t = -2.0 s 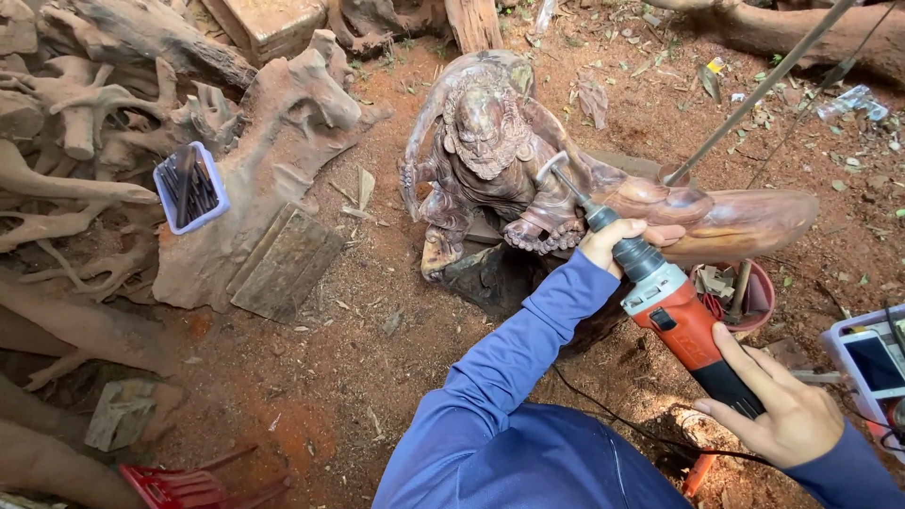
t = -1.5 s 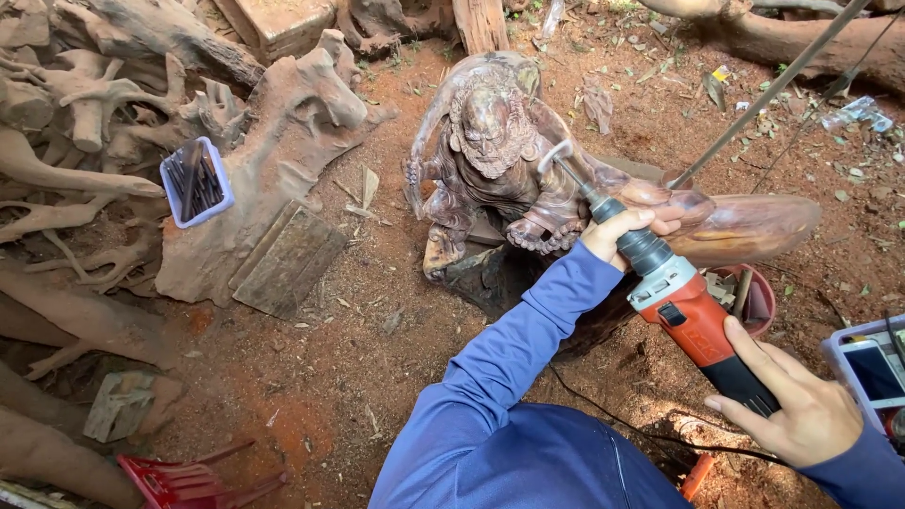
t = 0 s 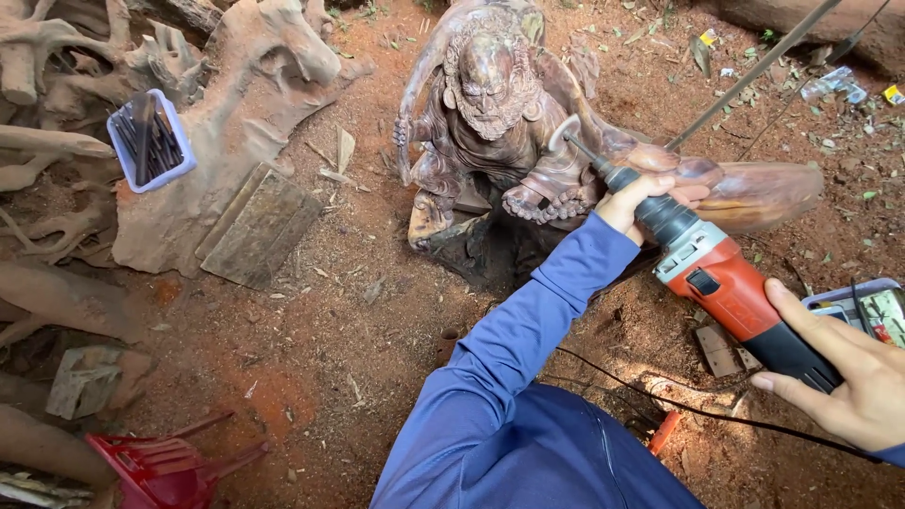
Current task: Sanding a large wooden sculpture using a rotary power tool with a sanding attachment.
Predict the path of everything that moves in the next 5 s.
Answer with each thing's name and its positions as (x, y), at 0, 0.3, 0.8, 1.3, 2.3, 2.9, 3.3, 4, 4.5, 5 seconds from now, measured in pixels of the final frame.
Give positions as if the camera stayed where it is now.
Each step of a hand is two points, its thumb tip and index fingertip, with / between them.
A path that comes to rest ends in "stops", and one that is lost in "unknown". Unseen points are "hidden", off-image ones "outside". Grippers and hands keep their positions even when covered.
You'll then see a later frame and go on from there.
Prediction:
orange and black rotary sanding tool: (704, 266) (710, 276) (697, 258) (691, 248) (690, 237) (683, 233) (706, 303) (490, 276) (469, 259) (478, 261)
left hand: (670, 178)/(696, 195) (676, 189)/(692, 210) (668, 169)/(685, 165) (659, 154)/(677, 134) (656, 148)/(666, 163) (645, 148)/(674, 135) (693, 205)/(693, 213) (544, 201)/(512, 148) (515, 180)/(507, 188) (508, 187)/(500, 162)
right hand: (764, 380)/(777, 278) (773, 393)/(785, 289) (756, 371)/(773, 268) (743, 364)/(763, 263) (748, 354)/(763, 255) (741, 354)/(756, 250) (738, 426)/(776, 329) (456, 359)/(516, 303) (427, 344)/(494, 288) (447, 338)/(511, 285)

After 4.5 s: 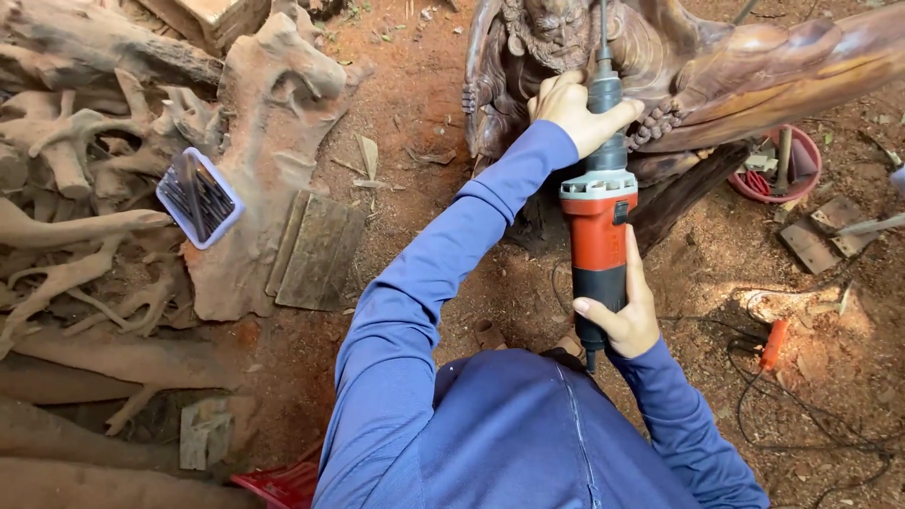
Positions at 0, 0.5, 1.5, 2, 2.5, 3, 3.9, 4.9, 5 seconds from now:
orange and black rotary sanding tool: (598, 204) (598, 206) (534, 250) (517, 335) (571, 212) (586, 201) (596, 274) (634, 465) (643, 504)
left hand: (639, 104)/(616, 121) (622, 118)/(596, 98) (532, 165)/(549, 141) (522, 265)/(531, 241) (572, 106)/(589, 78) (579, 97)/(587, 51) (596, 201)/(592, 197) (689, 425)/(688, 424) (703, 467)/(698, 462)
right hand: (578, 300)/(629, 227) (583, 293)/(636, 222) (539, 336)/(582, 270) (512, 410)/(559, 355) (567, 317)/(616, 246) (592, 307)/(636, 237) (604, 362)/(634, 289) (609, 491)/(621, 471) outside/(629, 504)

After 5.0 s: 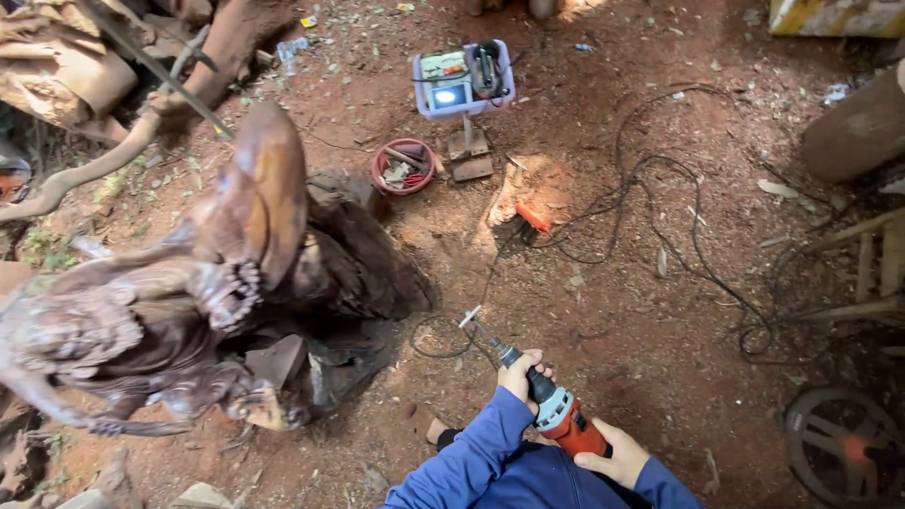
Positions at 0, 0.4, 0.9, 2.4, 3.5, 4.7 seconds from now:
orange and black rotary sanding tool: (560, 417) (608, 403) (593, 312) (490, 253) (457, 245) (473, 264)
left hand: (540, 355)/(537, 355) (586, 346)/(585, 345) (559, 265)/(556, 270) (444, 274)/(453, 282) (411, 273)/(423, 275) (428, 297)/(441, 296)
right hand: (573, 452)/(568, 424) (623, 442)/(615, 415) (615, 336)/(605, 315) (515, 236)/(491, 240) (476, 214)/(465, 221) (493, 232)/(480, 240)

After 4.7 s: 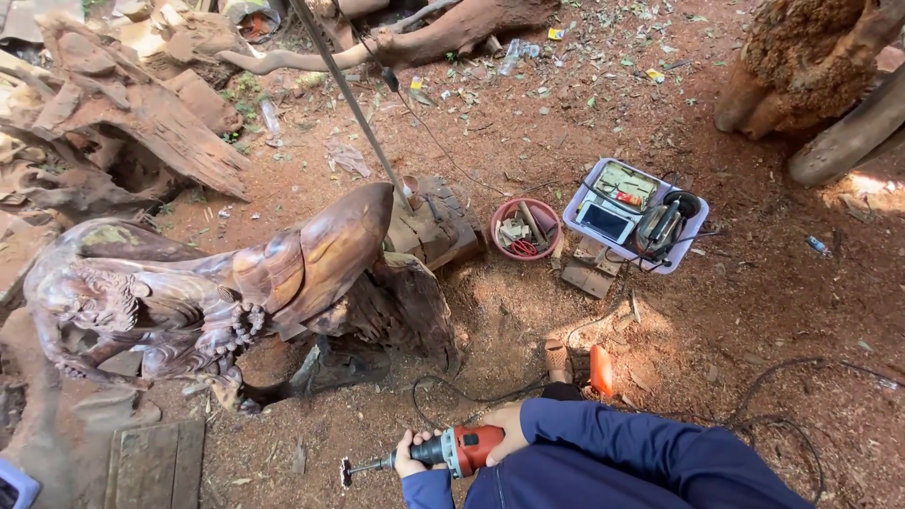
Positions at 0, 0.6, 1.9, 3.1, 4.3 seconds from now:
orange and black rotary sanding tool: (461, 450) (473, 452) (505, 332) (524, 342) (466, 255)
left hand: (407, 429)/(415, 442) (424, 427)/(431, 443) (451, 340)/(459, 346) (478, 360)/(472, 356) (426, 275)/(421, 275)
right hand: (490, 460)/(486, 435) (495, 466)/(497, 439) (531, 327)/(503, 315) (527, 334)/(531, 342) (466, 250)/(462, 254)

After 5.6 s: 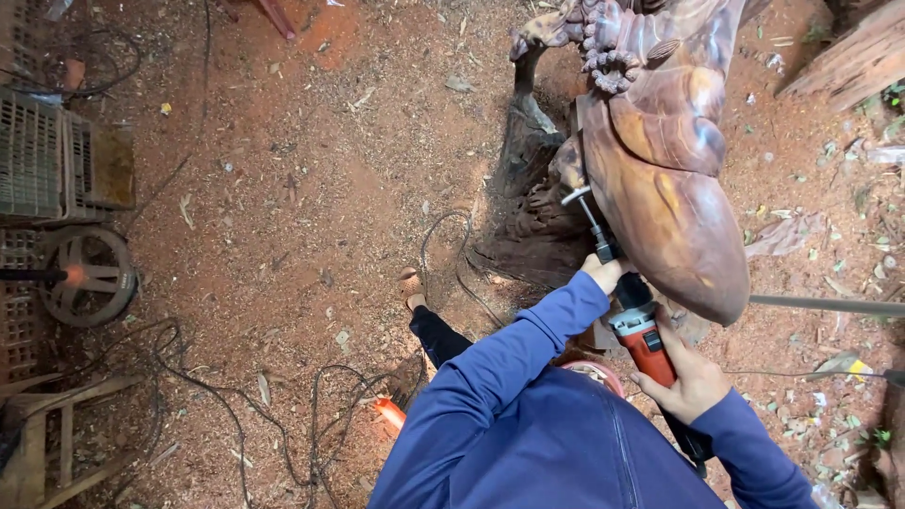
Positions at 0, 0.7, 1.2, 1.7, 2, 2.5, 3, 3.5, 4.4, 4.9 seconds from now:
orange and black rotary sanding tool: (638, 332) (630, 318) (646, 331) (642, 332) (622, 347) (599, 356) (694, 288) (683, 241) (668, 242) (657, 240)
left hand: (641, 261)/(637, 256) (633, 249)/(627, 247) (648, 255)/(642, 258) (631, 255)/(622, 251) (614, 285)/(604, 289) (568, 273)/(577, 253) (739, 194)/(731, 228) (731, 178)/(723, 190) (694, 178)/(705, 197) (688, 176)/(697, 194)
right hand: (640, 377)/(660, 306) (636, 364)/(652, 296) (651, 379)/(665, 313) (647, 374)/(670, 306) (634, 396)/(641, 324) (613, 422)/(634, 324) (713, 382)/(641, 307) (676, 302)/(710, 242) (676, 315)/(731, 235) (683, 312)/(731, 238)

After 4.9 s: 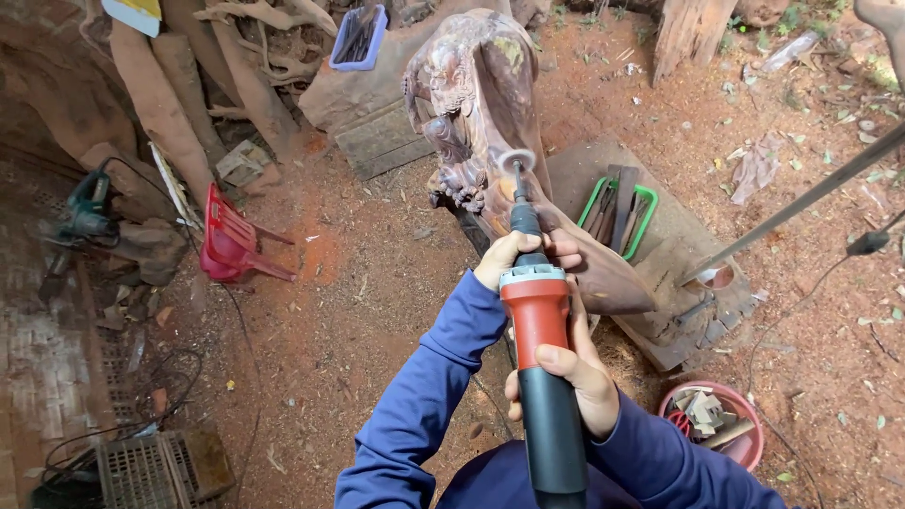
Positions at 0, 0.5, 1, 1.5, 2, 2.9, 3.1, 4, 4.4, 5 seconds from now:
orange and black rotary sanding tool: (536, 298) (534, 290) (534, 288) (531, 300) (527, 300) (530, 301) (526, 310) (489, 316) (496, 305) (500, 305)
left hand: (538, 242)/(561, 244) (539, 242)/(552, 244) (543, 238)/(559, 242) (536, 247)/(547, 246) (523, 248)/(535, 248) (535, 250)/(546, 247) (533, 259)/(543, 257) (511, 258)/(522, 259) (504, 246)/(515, 247) (509, 245)/(519, 246)
right hand: (540, 349)/(562, 276) (531, 341)/(555, 273) (526, 338)/(548, 272) (522, 352)/(556, 274) (531, 352)/(564, 273) (520, 350)/(563, 278) (508, 362)/(557, 282) (451, 369)/(494, 289) (480, 354)/(503, 272) (483, 361)/(508, 278)

